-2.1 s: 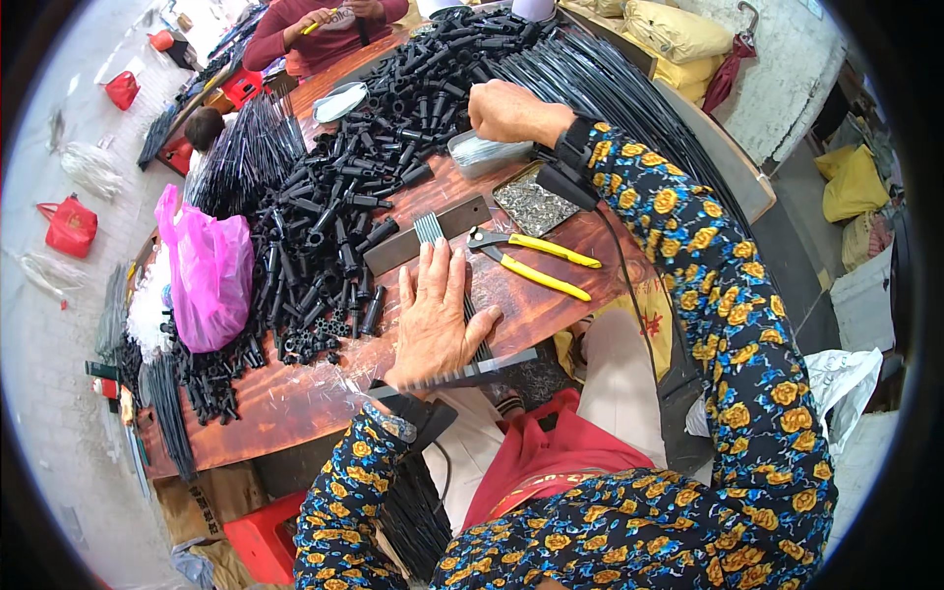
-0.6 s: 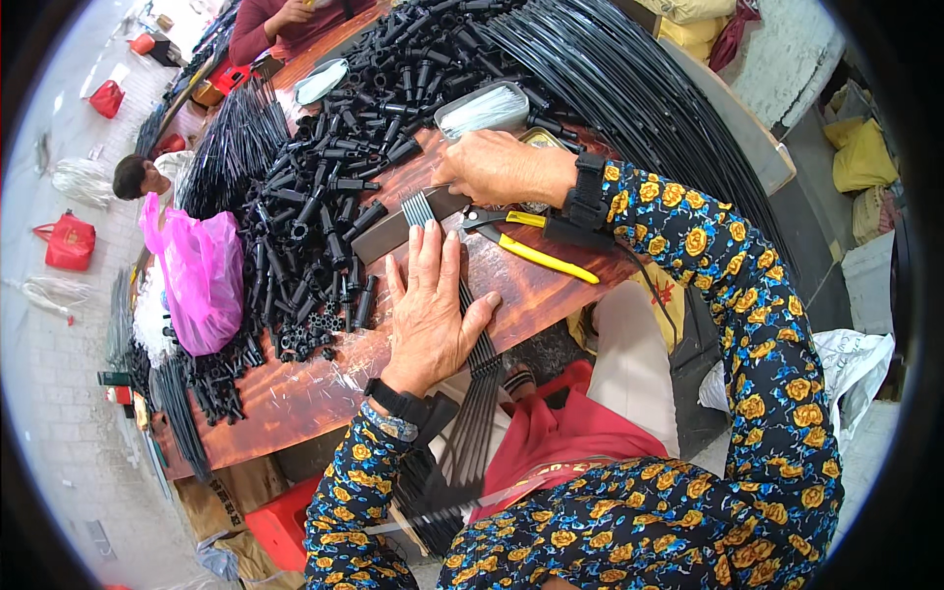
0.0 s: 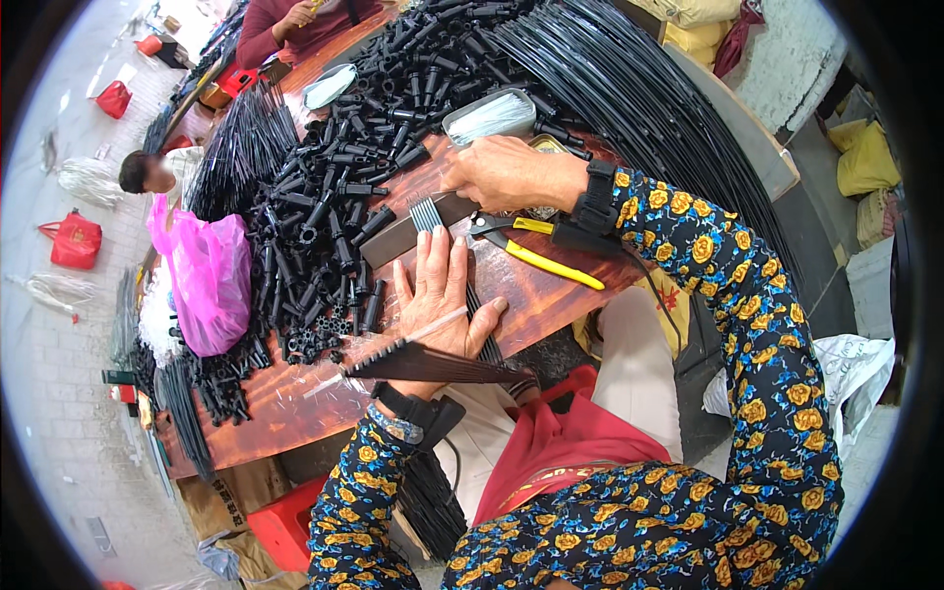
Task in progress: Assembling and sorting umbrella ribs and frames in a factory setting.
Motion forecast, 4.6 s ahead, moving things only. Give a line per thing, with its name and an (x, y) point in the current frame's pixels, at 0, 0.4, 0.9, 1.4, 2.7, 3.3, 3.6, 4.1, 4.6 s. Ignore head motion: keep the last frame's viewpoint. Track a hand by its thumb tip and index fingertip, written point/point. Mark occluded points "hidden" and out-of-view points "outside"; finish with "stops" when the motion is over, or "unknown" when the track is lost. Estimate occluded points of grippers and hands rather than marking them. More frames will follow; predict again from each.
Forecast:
thin metal wire: hidden hidden hidden hidden hidden (450, 185) (427, 201) stops
thin metal wire: (454, 529) (479, 533) hidden hidden (480, 503) (462, 385) (476, 489) hidden hidden
right hand: (466, 194)/(459, 190) (471, 194)/(449, 189) (482, 171)/(458, 178) (458, 181)/(435, 190) (495, 100)/(495, 100) (473, 174)/(464, 173) (472, 181)/(443, 180) (464, 183)/(444, 180) (473, 173)/(453, 176)

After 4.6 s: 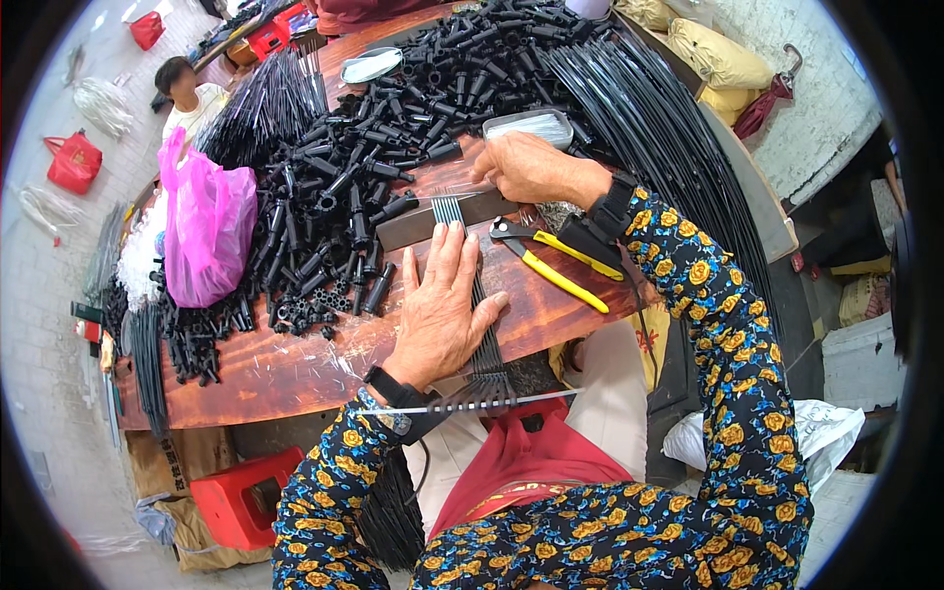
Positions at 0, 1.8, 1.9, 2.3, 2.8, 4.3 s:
bundle of black umbrella ribs: hidden (489, 365) (489, 365) (489, 372) (462, 396) (532, 413)
thin metal wire: hidden (461, 397) (461, 396) (462, 446) (438, 446) hidden
right hand: (499, 178)/(479, 176) (476, 180)/(458, 180) (474, 179)/(457, 178) (476, 170)/(462, 155) (479, 404)/(465, 384) (474, 401)/(514, 344)

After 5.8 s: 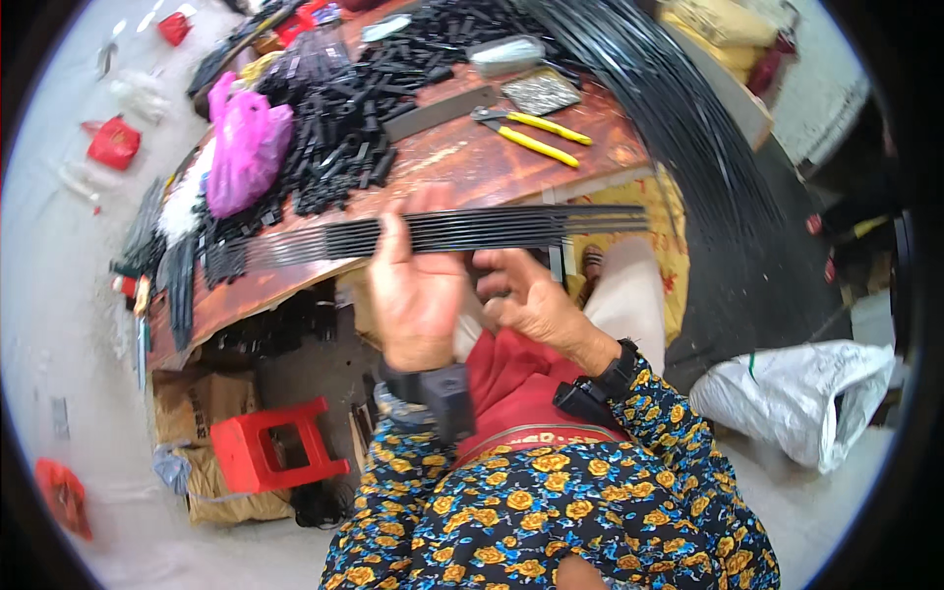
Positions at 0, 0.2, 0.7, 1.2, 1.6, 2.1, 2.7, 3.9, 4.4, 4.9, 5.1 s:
bundle of black umbrella ribs: (428, 232) (437, 236) (632, 139) (581, 188) (480, 214) (503, 262) (561, 375) (544, 374) (549, 382) stops
thin metal wire: hidden hidden hidden hidden hidden hidden (537, 252) (505, 242) (497, 249) stops
thin metal wire: hidden hidden hidden hidden hidden hidden (567, 232) (499, 231) (490, 236) stops
left hand: (383, 216)/(403, 200) (439, 215)/(457, 201) (503, 278)/(528, 275) (449, 238)/(462, 227) (372, 157)/(381, 131) (511, 124)/(524, 103) (465, 293)/(473, 266) (495, 250)/(505, 235) (475, 270)/(478, 257) (462, 271)/(464, 260) (466, 271)/(467, 261)
right hand: (490, 302)/(488, 258) (543, 203)/(522, 178) (683, 72)/(664, 85) (563, 181)/(534, 152) (474, 262)/(481, 254) (510, 320)/(503, 299) (523, 302)/(518, 321) (523, 268)/(545, 266) (487, 298)/(497, 315) stops

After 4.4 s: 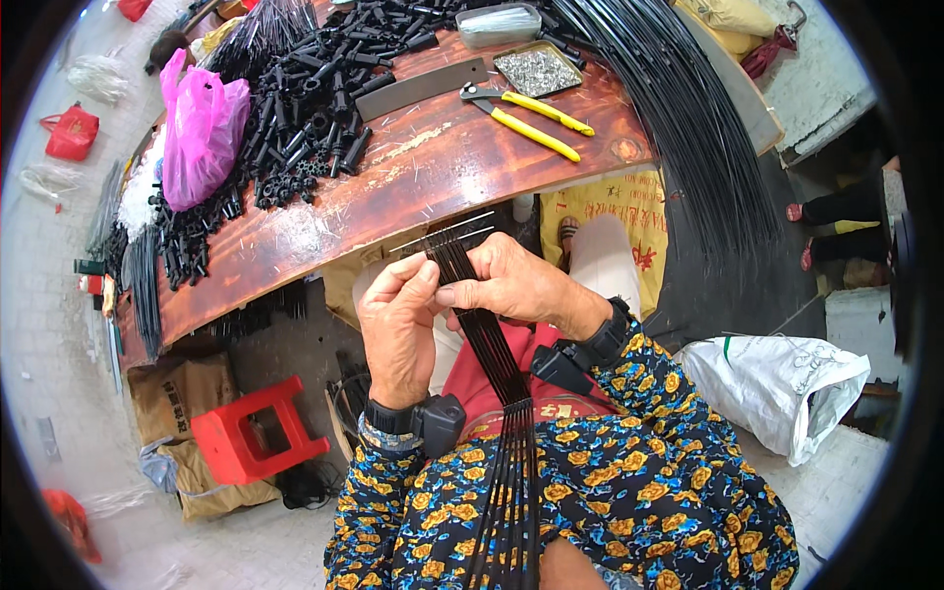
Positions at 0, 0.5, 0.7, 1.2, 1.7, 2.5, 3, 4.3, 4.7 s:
long black plastic runner: (356, 149) (356, 149) (356, 149) (356, 149) (357, 151) (226, 215) (247, 200) (344, 250) (345, 251)
small black plastic top notch: hidden hidden hidden hidden hidden hidden hidden (404, 259) (394, 242)
thin metal wire: (443, 230) (442, 227) (444, 226) (460, 240) (453, 231) (450, 239) (451, 235) (440, 239) (441, 236)
left hand: (427, 268)/(431, 251) (414, 268)/(416, 255) (418, 267)/(419, 255) (301, 238)/(305, 225) (364, 161)/(357, 153) (251, 205)/(250, 204) (262, 200)/(257, 196) (382, 242)/(384, 223) (383, 239)/(386, 210)

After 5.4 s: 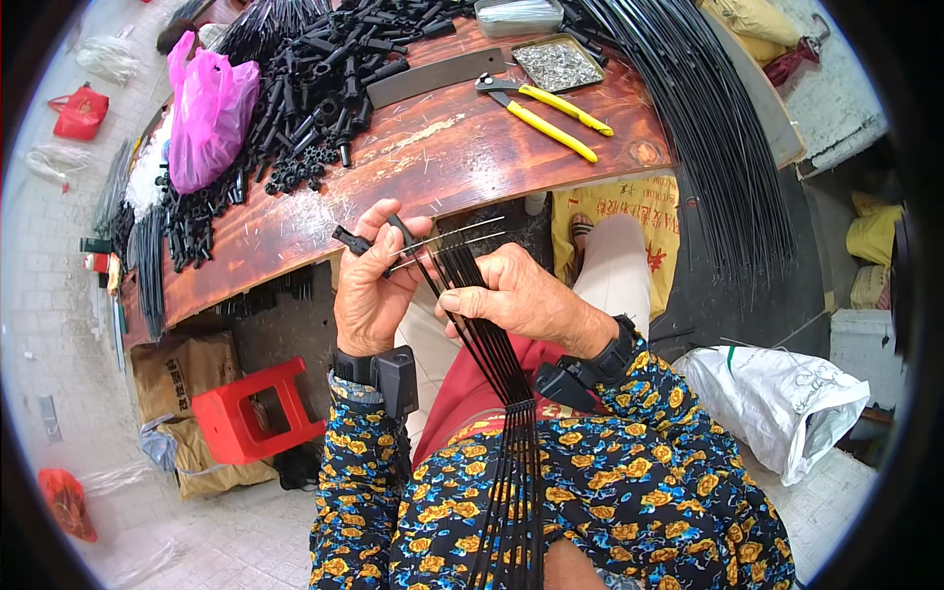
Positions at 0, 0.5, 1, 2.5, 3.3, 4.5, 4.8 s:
long black plastic runner: (356, 243) (358, 251) (364, 246) (354, 263) (368, 273) stops
left hand: (390, 233)/(392, 205) (395, 240)/(397, 204) (403, 245)/(402, 209) (395, 239)/(395, 225) (390, 249)/(406, 226) (391, 247)/(395, 211) (393, 247)/(391, 214)
right hand: (447, 299)/(458, 318) (448, 295)/(457, 312) (451, 296)/(459, 311) (434, 287)/(453, 302) (438, 277)/(454, 294) (437, 277)/(453, 292) (443, 259)/(447, 280)

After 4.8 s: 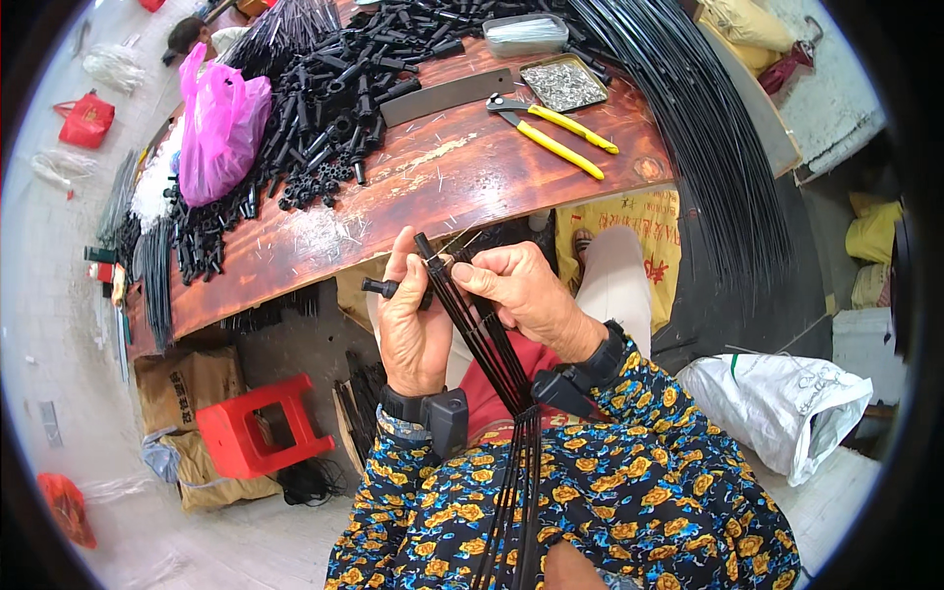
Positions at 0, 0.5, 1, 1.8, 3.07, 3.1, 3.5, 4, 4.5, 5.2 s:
long black plastic runner: (388, 289) (393, 299) (394, 293) (395, 187) (416, 213) (414, 213) (421, 210) (420, 212) (419, 215) (424, 221)
small black plastic top notch: (428, 251) (437, 249) (441, 248) (452, 238) (441, 254) (441, 255) hidden hidden hidden hidden
left hand: (409, 263)/(405, 231) (424, 278)/(415, 236) (429, 279)/(420, 239) (398, 186)/(408, 170) (417, 207)/(427, 198) (415, 208)/(423, 199) (425, 204)/(428, 203) (419, 212)/(421, 200) (410, 220)/(424, 194) (419, 231)/(430, 192)
right hand: (458, 274)/(462, 294) (453, 290)/(431, 255) (457, 288)/(435, 252) (465, 274)/(452, 261) (456, 286)/(445, 274) (455, 285)/(444, 274) (454, 283)/(443, 270) (452, 281)/(447, 274) stops

